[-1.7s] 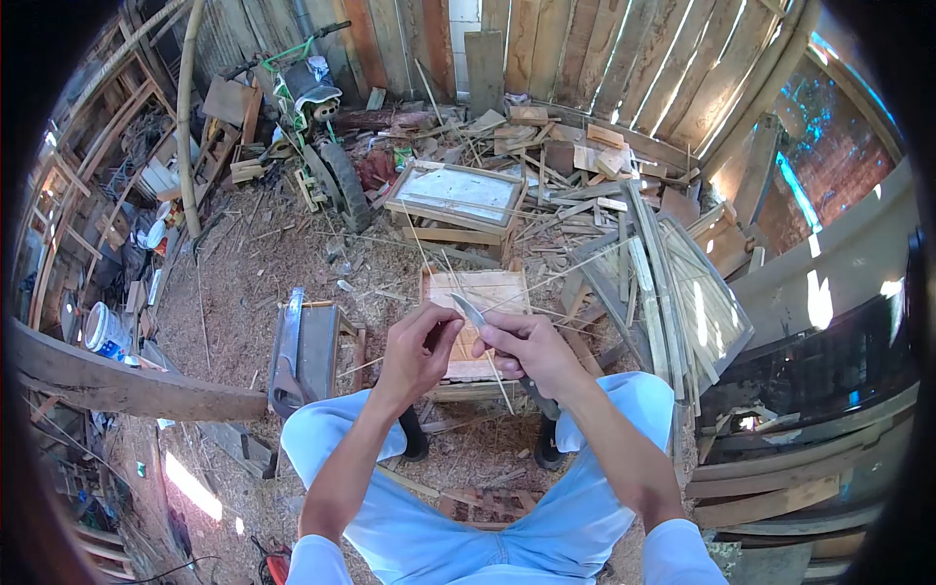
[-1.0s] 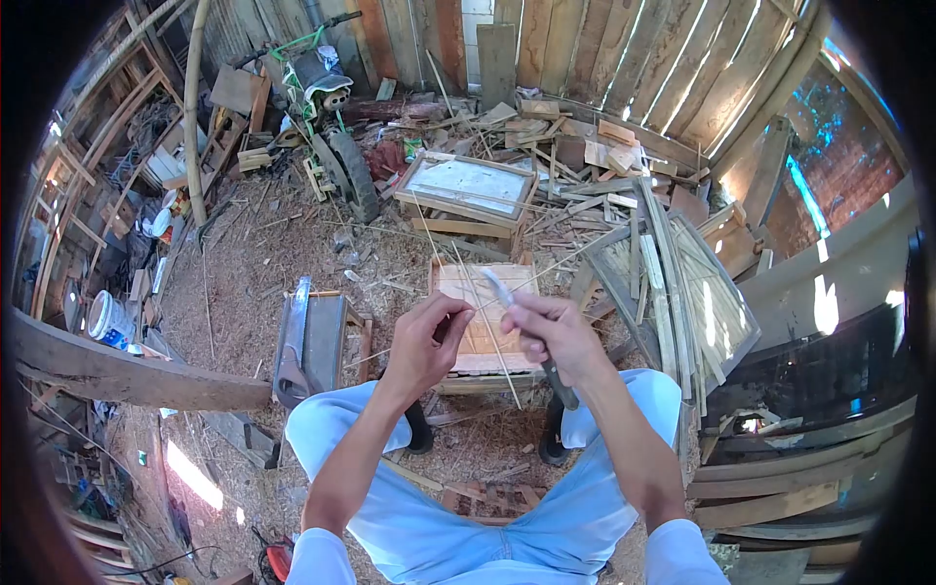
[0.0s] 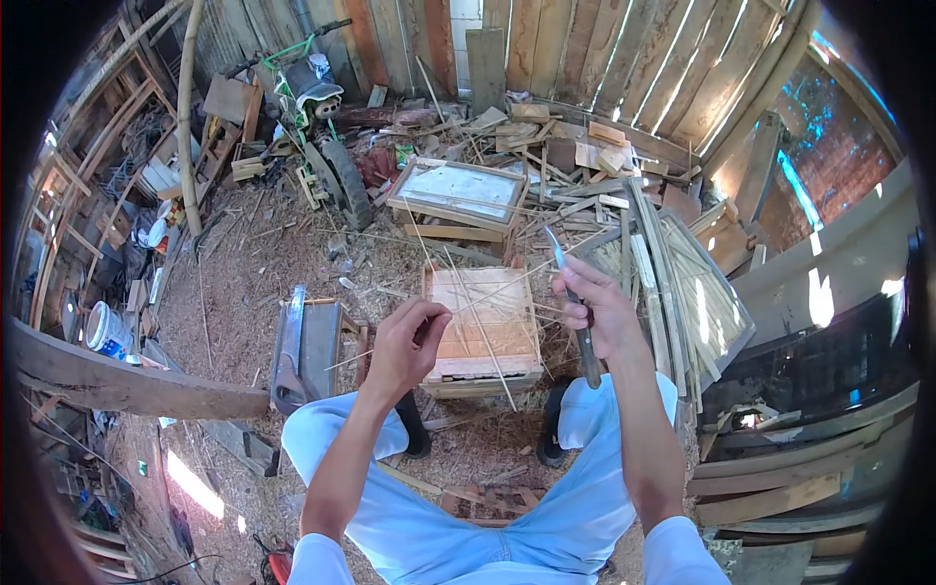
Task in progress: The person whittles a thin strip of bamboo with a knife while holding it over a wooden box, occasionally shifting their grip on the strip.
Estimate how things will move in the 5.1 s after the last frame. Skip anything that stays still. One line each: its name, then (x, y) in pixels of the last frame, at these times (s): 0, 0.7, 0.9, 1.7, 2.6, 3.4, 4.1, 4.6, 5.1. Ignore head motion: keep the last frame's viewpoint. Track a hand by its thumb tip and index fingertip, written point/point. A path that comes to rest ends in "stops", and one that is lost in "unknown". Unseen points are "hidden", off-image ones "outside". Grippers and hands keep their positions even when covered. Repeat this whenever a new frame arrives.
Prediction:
knife with dark handle: (575, 304) (546, 326) (519, 339) (566, 311) (541, 328) (623, 297) (505, 328) (538, 320) (551, 317)
thin bamboo strip: (462, 307) (463, 310) (465, 311) (459, 311) (456, 312) (445, 297) (453, 292) (403, 281) (404, 284)
left hand: (445, 315)/(442, 312) (450, 317)/(446, 312) (452, 317)/(449, 313) (446, 318)/(443, 314) (445, 317)/(442, 311) (419, 308)/(419, 301) (446, 285)/(447, 280) (331, 264)/(336, 260) (307, 267)/(311, 266)
right hand: (570, 269)/(556, 255) (543, 288)/(530, 279) (507, 312)/(491, 301) (558, 273)/(543, 271) (530, 295)/(516, 292) (618, 253)/(609, 236) (481, 323)/(481, 318) (516, 313)/(517, 309) (534, 294)/(533, 289)

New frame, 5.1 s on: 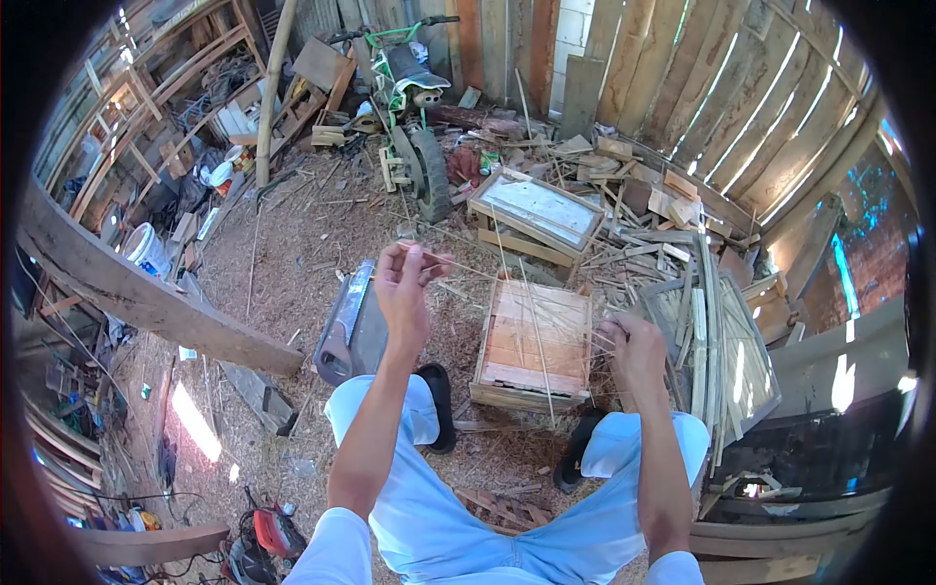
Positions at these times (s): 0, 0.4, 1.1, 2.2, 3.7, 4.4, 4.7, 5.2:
knife with dark handle: (623, 345) (658, 328) (641, 334) (578, 350) (590, 355) (576, 366) (583, 361) (595, 353)
thin bamboo strip: (505, 284) (522, 278) (535, 306) (545, 308) (560, 324) stops
left hand: (414, 243)/(417, 243) (382, 245)/(383, 245) (515, 315)/(518, 309) (538, 314)/(536, 308) (556, 325)/(552, 323) stops
right hand: (613, 321)/(613, 317) (650, 307)/(651, 300) (637, 311)/(635, 305) (574, 328)/(563, 322) (581, 333)/(567, 335) (573, 337)/(560, 323) (578, 332)/(565, 328) (589, 326)/(577, 320)

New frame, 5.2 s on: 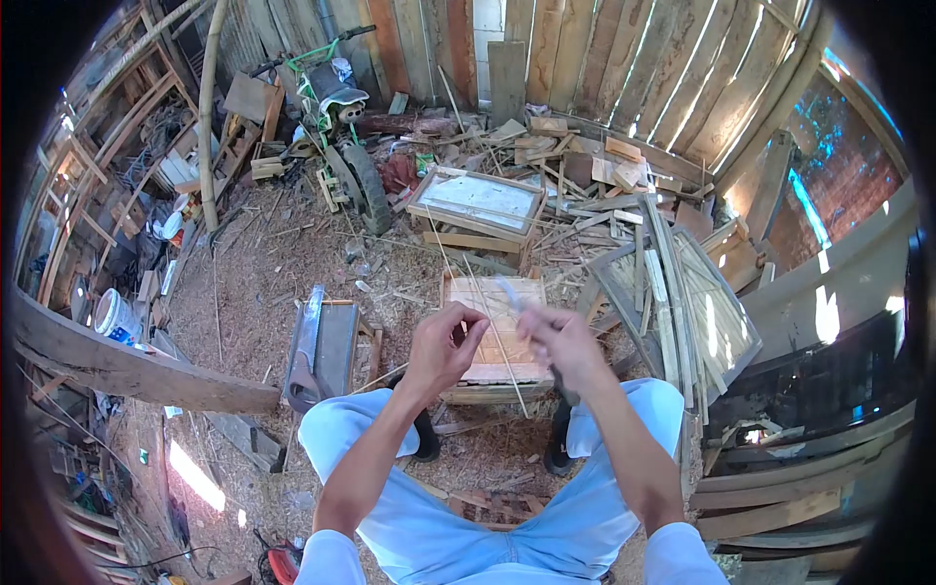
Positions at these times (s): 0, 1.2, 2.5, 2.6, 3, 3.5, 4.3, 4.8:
knife with dark handle: (538, 339) (573, 323) (524, 353) (529, 350) (529, 347) (543, 338) (555, 334) (597, 309)
left hand: (486, 321)/(483, 318) (480, 319)/(475, 316) (486, 319)/(481, 319) (487, 318)/(482, 316) (488, 320)/(482, 317) (481, 320)/(474, 319) (475, 318)/(470, 315) (469, 316)/(463, 314)
right hand: (526, 313)/(513, 309) (565, 294)/(554, 277) (515, 328)/(501, 313) (517, 326)/(502, 311) (522, 321)/(510, 304) (531, 315)/(517, 302) (547, 305)/(531, 293) (589, 280)/(577, 263)

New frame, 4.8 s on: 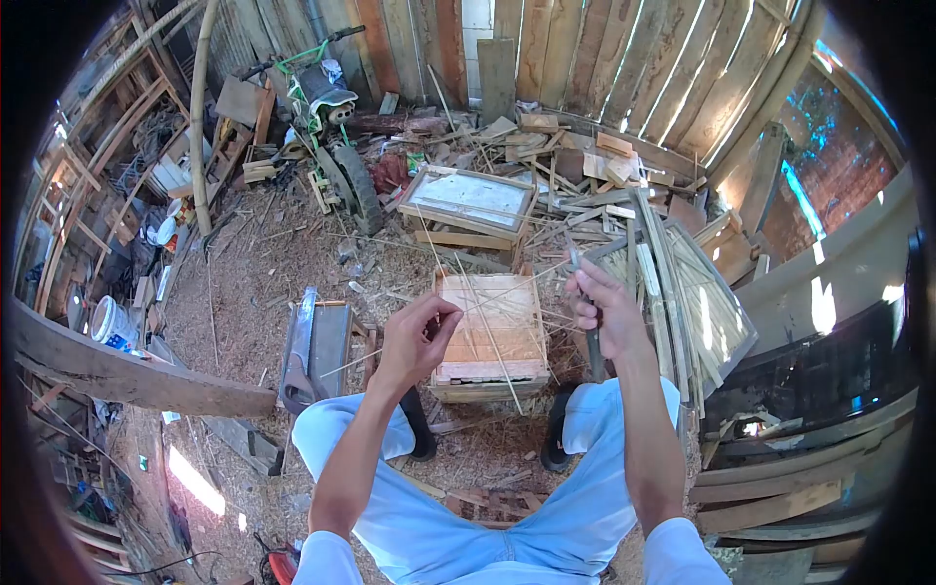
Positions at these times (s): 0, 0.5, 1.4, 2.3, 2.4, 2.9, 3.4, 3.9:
knife with dark handle: (588, 304) (576, 309) (536, 332) (535, 335) (540, 331) (544, 327) (551, 320) (574, 311)
left hand: (458, 313)/(452, 311) (459, 314)/(457, 311) (478, 318)/(474, 314) (474, 318)/(467, 317) (473, 319)/(466, 318) stops
right hand: (579, 275)/(567, 258) (574, 279)/(562, 263) (525, 304)/(513, 294) (527, 303)/(513, 303) (522, 311)/(509, 303) (533, 299)/(522, 304) (539, 294)/(527, 299) (571, 278)/(557, 275)

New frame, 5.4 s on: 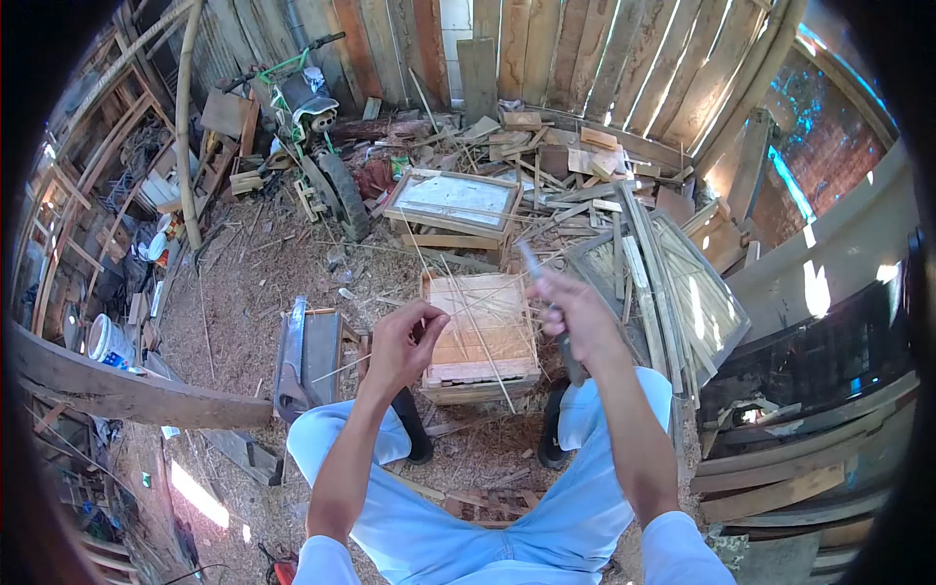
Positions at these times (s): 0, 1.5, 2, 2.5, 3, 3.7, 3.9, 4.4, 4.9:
knife with dark handle: (553, 310) (576, 287) (602, 271) (538, 300) (513, 316) (518, 321) (540, 307) (500, 331) (493, 339)
thin bamboo strip: (455, 316) (429, 317) (442, 297) (471, 299) (500, 277) (432, 291) (441, 302) (428, 316) (442, 327)
left hand: (445, 317)/(440, 317) (442, 314)/(437, 311) (421, 306)/(417, 302) (447, 313)/(449, 310) (473, 326)/(475, 323) (430, 296)/(425, 279) (436, 314)/(435, 309) (446, 305)/(443, 298) (464, 315)/(459, 308)
right hand: (541, 282)/(531, 270) (561, 266)/(557, 251) (604, 238)/(600, 237) (520, 273)/(516, 273) (487, 297)/(488, 300) (495, 320)/(496, 315) (517, 304)/(517, 294) (486, 308)/(477, 290) (480, 318)/(465, 309)

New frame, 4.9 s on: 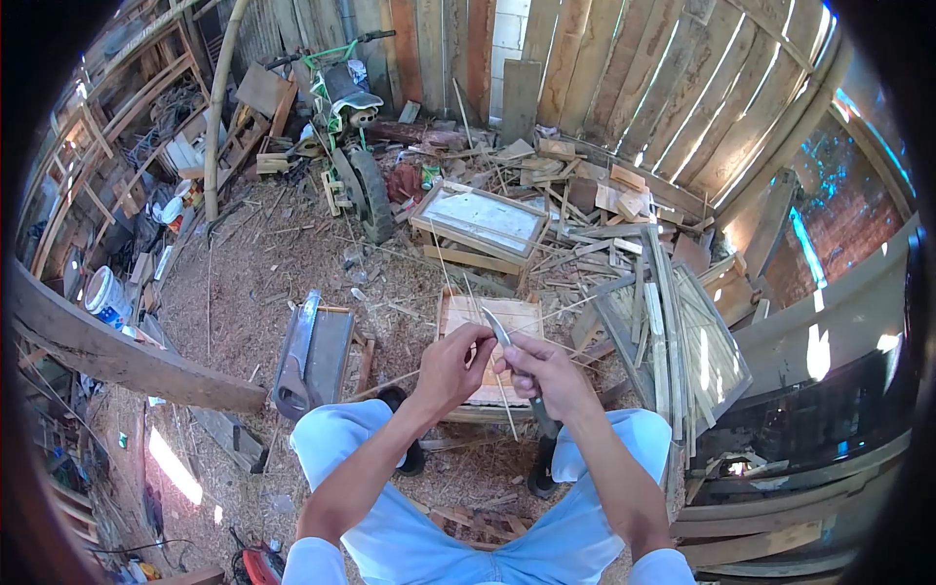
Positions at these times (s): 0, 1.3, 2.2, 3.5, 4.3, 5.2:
knife with dark handle: (521, 370) (543, 341) (574, 335) (529, 325) (533, 331) (538, 329)
thin bamboo strip: (471, 351) (445, 318) (482, 309) (448, 309) stops
left hand: (495, 342)/(491, 334) (475, 312)/(473, 306) (509, 302)/(510, 298) (489, 297)/(486, 296) stops
right hand: (512, 348)/(496, 336) (534, 312)/(525, 297) (570, 303)/(555, 287) (520, 306)/(510, 301) (525, 311)/(515, 299) (537, 303)/(532, 279)

